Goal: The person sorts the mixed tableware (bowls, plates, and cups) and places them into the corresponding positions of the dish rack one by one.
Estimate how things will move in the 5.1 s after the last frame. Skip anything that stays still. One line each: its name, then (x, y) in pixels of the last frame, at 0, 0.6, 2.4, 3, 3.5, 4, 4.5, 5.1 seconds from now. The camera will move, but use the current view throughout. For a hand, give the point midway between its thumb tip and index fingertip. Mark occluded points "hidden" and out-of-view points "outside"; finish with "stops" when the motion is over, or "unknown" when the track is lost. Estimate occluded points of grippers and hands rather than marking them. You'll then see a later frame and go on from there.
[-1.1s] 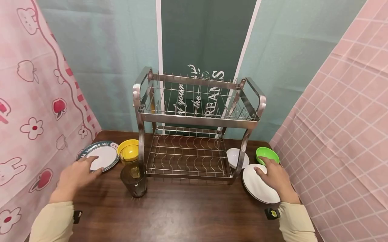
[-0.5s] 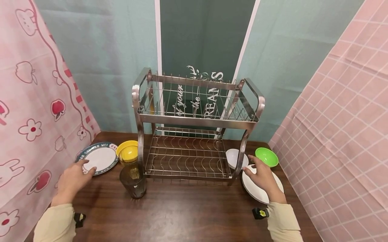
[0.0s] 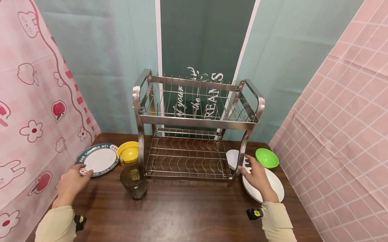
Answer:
left hand: (88, 170) (86, 173) (85, 178) (91, 175) (87, 173) (91, 175) (90, 174) (85, 171)

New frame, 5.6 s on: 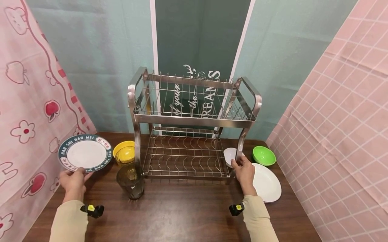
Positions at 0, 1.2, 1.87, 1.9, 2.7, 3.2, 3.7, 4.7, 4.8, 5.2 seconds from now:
white plate with teal lettered rim: (85, 153) (81, 138) (83, 125) (83, 125) (88, 118) (90, 112) (86, 109) (85, 99) (84, 98) (87, 95)
left hand: (79, 171) (75, 155) (76, 146) (76, 145) (76, 142) (78, 140) (74, 140) stops

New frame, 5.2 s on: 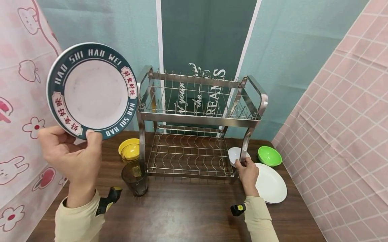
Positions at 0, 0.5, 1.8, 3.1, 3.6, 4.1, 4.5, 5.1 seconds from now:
white plate with teal lettered rim: (93, 92) (108, 91) (132, 81) (145, 76) (150, 77) (153, 80) (153, 78) (157, 75)
left hand: (80, 133) (94, 130) (116, 111) (132, 98) (139, 95) (141, 95) (143, 90) (150, 83)

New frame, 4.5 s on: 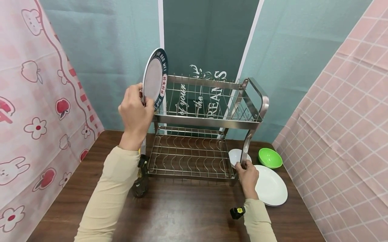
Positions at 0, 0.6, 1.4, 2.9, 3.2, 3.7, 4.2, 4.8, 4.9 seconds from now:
white plate with teal lettered rim: (155, 79) (159, 77) (158, 77) (163, 76) (163, 76) (161, 82) stops
left hand: (144, 91) (151, 84) (151, 82) (161, 87) (162, 88) (162, 95) (164, 104) (164, 118) (163, 120)

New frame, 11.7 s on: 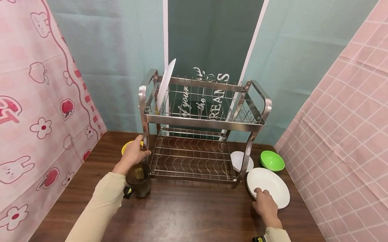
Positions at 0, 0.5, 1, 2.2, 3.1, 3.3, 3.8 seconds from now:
plain white plate: (268, 188) (268, 187) (269, 187) (273, 185) (273, 186) (273, 185) (278, 185)
right hand: (261, 200) (263, 203) (265, 200) (281, 192) (290, 187) (291, 185) (296, 182)

